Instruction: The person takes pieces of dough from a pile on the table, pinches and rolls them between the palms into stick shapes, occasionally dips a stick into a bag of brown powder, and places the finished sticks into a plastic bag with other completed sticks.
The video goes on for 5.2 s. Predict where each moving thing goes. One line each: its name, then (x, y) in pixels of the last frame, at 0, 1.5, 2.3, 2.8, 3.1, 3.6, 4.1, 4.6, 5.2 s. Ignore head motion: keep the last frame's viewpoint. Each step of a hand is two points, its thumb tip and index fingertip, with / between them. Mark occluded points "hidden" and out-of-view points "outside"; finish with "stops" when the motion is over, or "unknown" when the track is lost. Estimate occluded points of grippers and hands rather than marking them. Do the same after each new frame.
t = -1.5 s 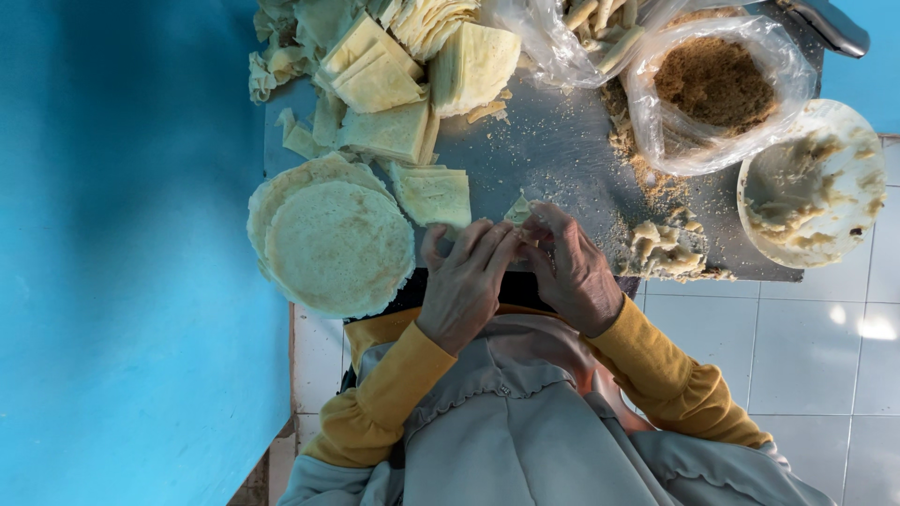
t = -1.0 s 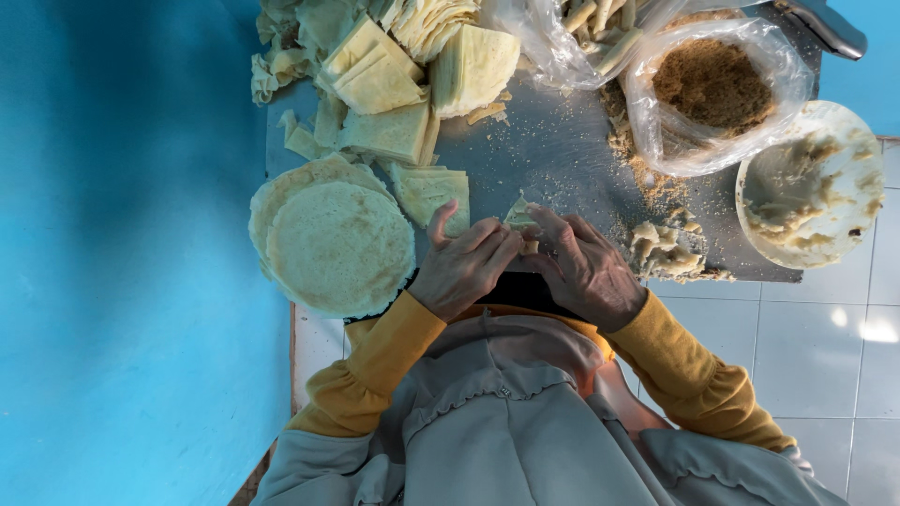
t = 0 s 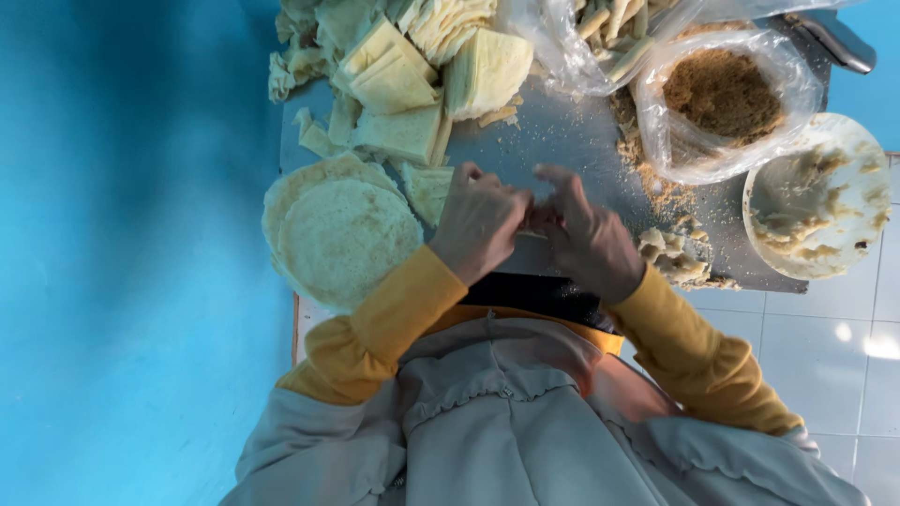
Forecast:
small rolled dough wrapper: (533, 219) (529, 211) (530, 200) (530, 200) (526, 184) (550, 169) (555, 167) (552, 181) hidden
left hand: (512, 217)/(521, 213) (506, 227)/(517, 216) (504, 225)/(475, 165) (474, 228)/(459, 190) (474, 230)/(459, 189) (464, 225)/(460, 186) (464, 226)/(464, 190) (465, 228)/(467, 191) (435, 229)/(440, 183)
right hand: (544, 222)/(546, 168) (546, 228)/(556, 187) (568, 235)/(563, 155) (578, 240)/(549, 170) (575, 223)/(545, 160) (578, 162)/(583, 108) (583, 166)/(584, 105) (553, 187)/(554, 121) (463, 231)/(462, 171)

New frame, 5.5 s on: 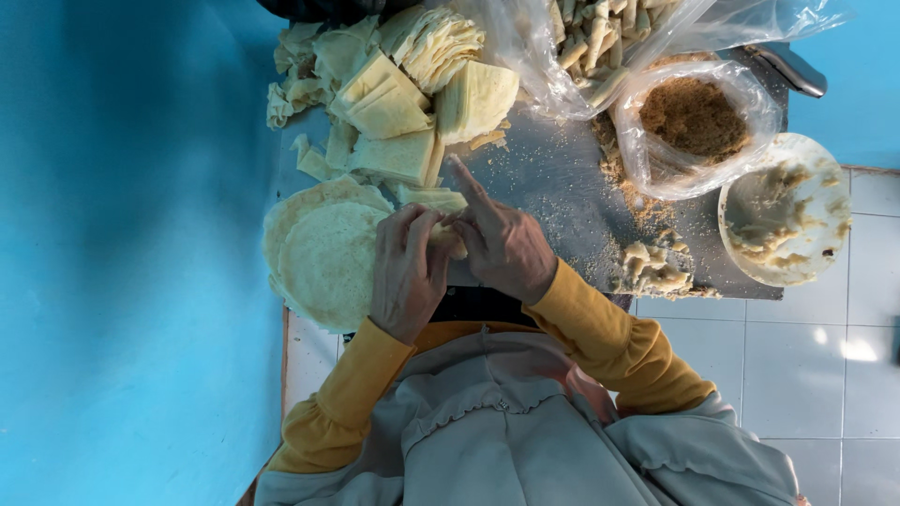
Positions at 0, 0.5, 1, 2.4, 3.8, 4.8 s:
small rolled dough wrapper: (447, 236) (462, 219) (462, 221) (523, 242) (524, 241) (517, 244)
left hand: (446, 243)/(438, 212) (454, 246)/(446, 211) (463, 252)/(449, 212) (508, 265)/(512, 255) (510, 261)/(519, 248) (516, 253)/(516, 253)

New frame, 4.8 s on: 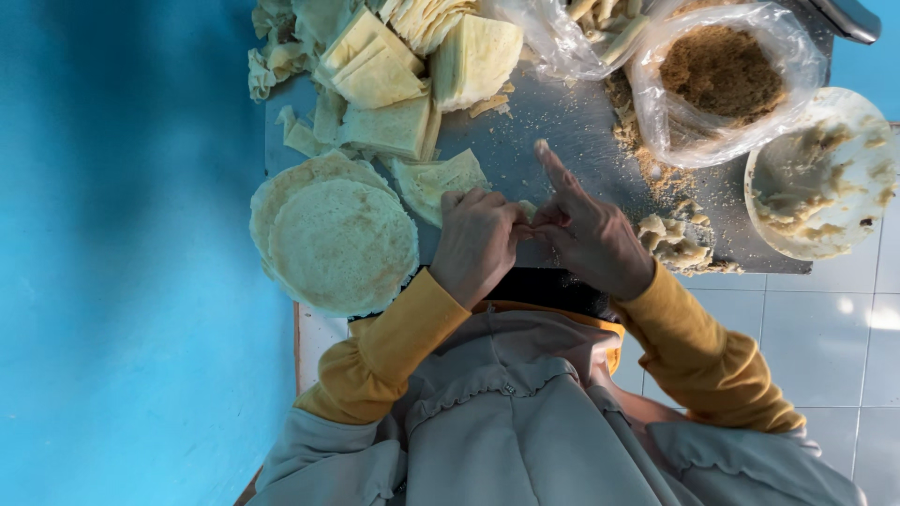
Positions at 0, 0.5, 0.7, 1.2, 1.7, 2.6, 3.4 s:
left hand: (524, 227)/(524, 227) (511, 247)/(517, 229) (513, 244)/(517, 228) (510, 224)/(515, 217) (516, 238)/(517, 224) (512, 229)/(518, 216) (514, 234)/(517, 208)
right hand: (543, 234)/(547, 149) (545, 241)/(548, 193) (543, 240)/(541, 186) (556, 239)/(547, 186) (548, 227)/(554, 150) (548, 226)/(554, 172) (552, 223)/(545, 185)

